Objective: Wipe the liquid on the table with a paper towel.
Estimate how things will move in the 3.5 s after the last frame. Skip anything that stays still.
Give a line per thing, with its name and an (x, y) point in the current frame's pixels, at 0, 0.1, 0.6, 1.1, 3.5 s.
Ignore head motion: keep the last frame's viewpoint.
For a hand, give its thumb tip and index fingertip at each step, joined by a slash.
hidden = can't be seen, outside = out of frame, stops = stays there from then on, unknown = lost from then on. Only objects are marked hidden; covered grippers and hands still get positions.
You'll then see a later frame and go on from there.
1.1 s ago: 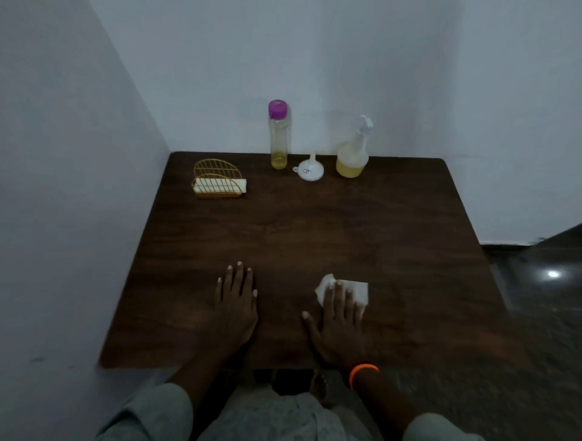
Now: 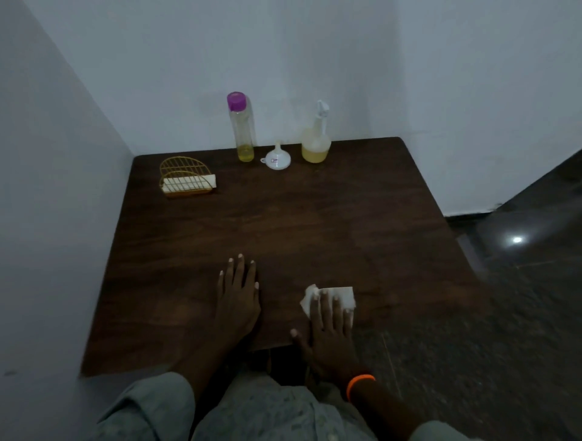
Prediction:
white paper towel: (328, 302) (302, 304) (287, 323) (319, 325) (466, 220)
left hand: (253, 285)/(250, 267) (248, 290)/(244, 271) (248, 298)/(243, 281) (288, 322)/(289, 304) (462, 210)/(460, 210)
right hand: (294, 330)/(318, 294) (271, 339)/(291, 299) (287, 359)/(283, 321) (299, 355)/(308, 318) (471, 223)/(471, 221)

